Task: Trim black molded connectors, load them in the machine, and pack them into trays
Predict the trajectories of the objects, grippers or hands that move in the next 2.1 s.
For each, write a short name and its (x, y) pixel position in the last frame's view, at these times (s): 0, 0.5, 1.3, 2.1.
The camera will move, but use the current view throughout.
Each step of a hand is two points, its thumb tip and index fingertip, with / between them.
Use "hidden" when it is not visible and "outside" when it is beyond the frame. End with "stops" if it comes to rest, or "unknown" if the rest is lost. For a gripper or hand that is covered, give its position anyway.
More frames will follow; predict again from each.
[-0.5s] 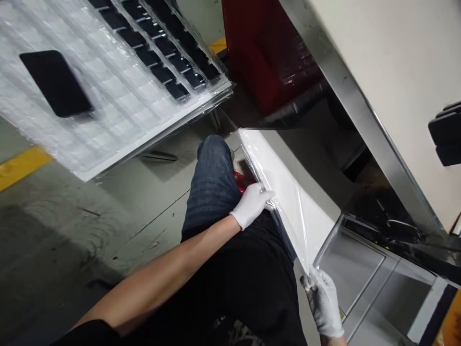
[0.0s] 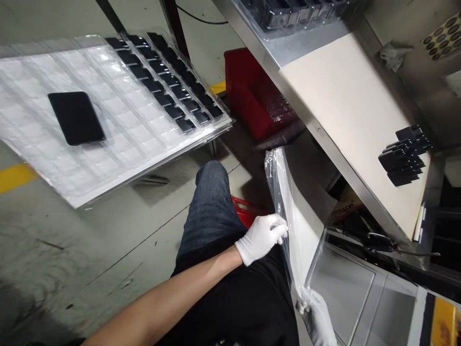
plastic bag of white sheets: (299, 216) (275, 205) (287, 188) (287, 176)
left hand: (283, 229)/(286, 233) (264, 224)/(262, 226) (274, 199)/(274, 203) (283, 200)/(281, 203)
right hand: (301, 289)/(306, 304) (302, 268)/(302, 280) (311, 226)/(313, 235) (287, 204)/(293, 197)

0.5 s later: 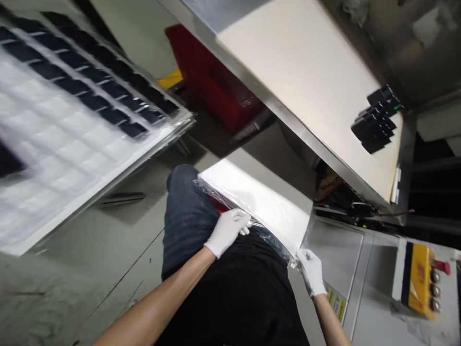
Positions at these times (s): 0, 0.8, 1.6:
plastic bag of white sheets: (261, 197) (271, 177) (269, 164)
left hand: (251, 219)/(250, 222) (260, 190)/(261, 194) (268, 190)/(267, 194)
right hand: (296, 251)/(299, 261) (301, 209)/(304, 217) (273, 192)/(279, 184)

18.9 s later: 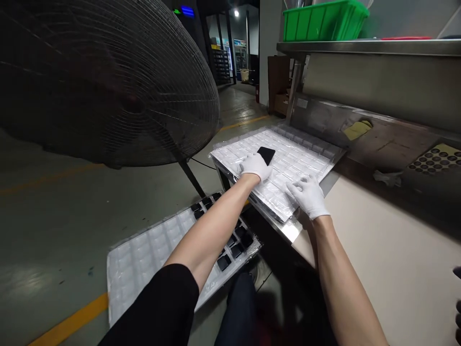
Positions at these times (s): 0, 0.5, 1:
clear plastic tray with white liner: (279, 166) (274, 168) (302, 193)
left hand: (268, 169)/(258, 160) (249, 274)/(247, 261) outside
right hand: (287, 183)/(288, 190) (302, 180)/(301, 177) outside

